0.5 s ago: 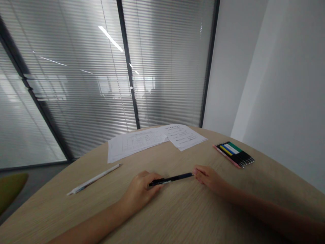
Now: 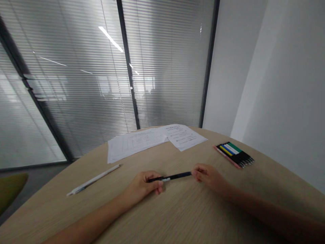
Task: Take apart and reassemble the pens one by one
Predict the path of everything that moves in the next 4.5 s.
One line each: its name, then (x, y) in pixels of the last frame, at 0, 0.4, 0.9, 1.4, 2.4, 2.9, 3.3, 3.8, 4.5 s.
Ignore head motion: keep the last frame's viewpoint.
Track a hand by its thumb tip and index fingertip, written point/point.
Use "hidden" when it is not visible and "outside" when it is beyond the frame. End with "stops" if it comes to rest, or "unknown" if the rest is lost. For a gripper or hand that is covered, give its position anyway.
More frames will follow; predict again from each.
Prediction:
left hand: (164, 183)/(162, 188) (164, 185)/(161, 187) (161, 182)/(161, 181) stops
right hand: (192, 173)/(196, 179) (192, 173)/(196, 182) (193, 168)/(190, 177) (192, 173)/(191, 174) (193, 168)/(187, 169) (191, 172)/(193, 177) (192, 169)/(189, 174) (193, 170)/(193, 178) (193, 169)/(195, 178)

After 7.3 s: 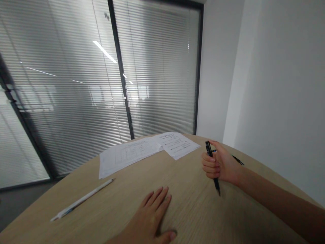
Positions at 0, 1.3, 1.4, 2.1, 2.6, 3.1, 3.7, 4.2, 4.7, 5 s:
black retractable pen: (214, 169) (215, 164) (215, 163) (215, 163) (216, 164) (216, 158) (213, 161) (213, 163) (214, 163) (216, 164)
right hand: (206, 142)/(216, 161) (211, 137)/(219, 156) (213, 136)/(218, 156) (212, 137)/(218, 154) (212, 138)/(219, 153) (206, 145)/(209, 151) (213, 159)/(209, 157) (211, 162)/(210, 161) (216, 165)/(220, 166) (218, 165)/(220, 167)

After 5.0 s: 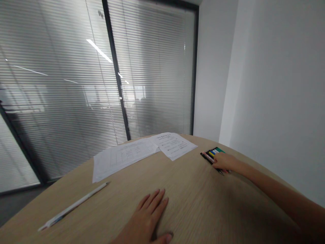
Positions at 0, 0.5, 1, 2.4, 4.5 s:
white retractable pen: (75, 205) (75, 205) (75, 205) (75, 205) (92, 192)
right hand: (215, 165)/(217, 167) (216, 164)/(218, 166) (217, 163)/(217, 165) (194, 174)/(190, 169) (178, 225)/(169, 197)

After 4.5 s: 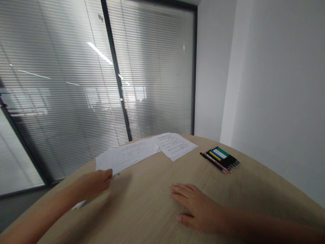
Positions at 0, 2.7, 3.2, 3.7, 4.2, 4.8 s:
white retractable pen: (95, 192) hidden hidden (146, 215) (122, 202) (123, 204)
right hand: (179, 224)/(170, 197) (189, 235)/(179, 239) unknown

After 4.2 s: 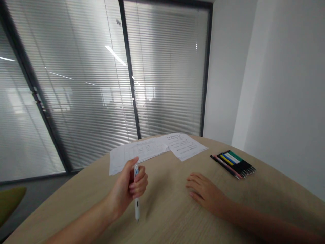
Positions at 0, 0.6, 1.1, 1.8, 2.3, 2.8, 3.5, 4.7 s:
white retractable pen: (137, 192) (137, 195) (136, 192) (136, 190) (138, 192) (146, 209) (169, 198) (177, 185)
left hand: (141, 160)/(133, 182) (141, 160)/(133, 182) (137, 158)/(130, 178) (134, 157)/(127, 177) (136, 159)/(129, 178) (143, 167)/(137, 193) (160, 185)/(163, 185) (164, 190)/(161, 197)
right hand: (191, 193)/(185, 189) (193, 194)/(185, 189) (193, 194)/(186, 189) (193, 194)/(186, 189) (192, 194)/(186, 189) (192, 193)/(186, 189) (185, 220)/(191, 227) (195, 176)/(198, 190)

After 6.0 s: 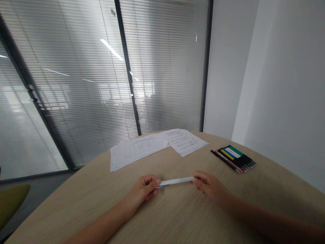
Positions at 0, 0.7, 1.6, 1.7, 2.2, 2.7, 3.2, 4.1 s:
right hand: (193, 181)/(192, 185) (194, 180)/(189, 179) (193, 185)/(191, 178) (194, 178)/(194, 184) (194, 185)/(189, 175) (193, 183)/(193, 184) (193, 180)/(196, 187) (194, 177)/(198, 188)

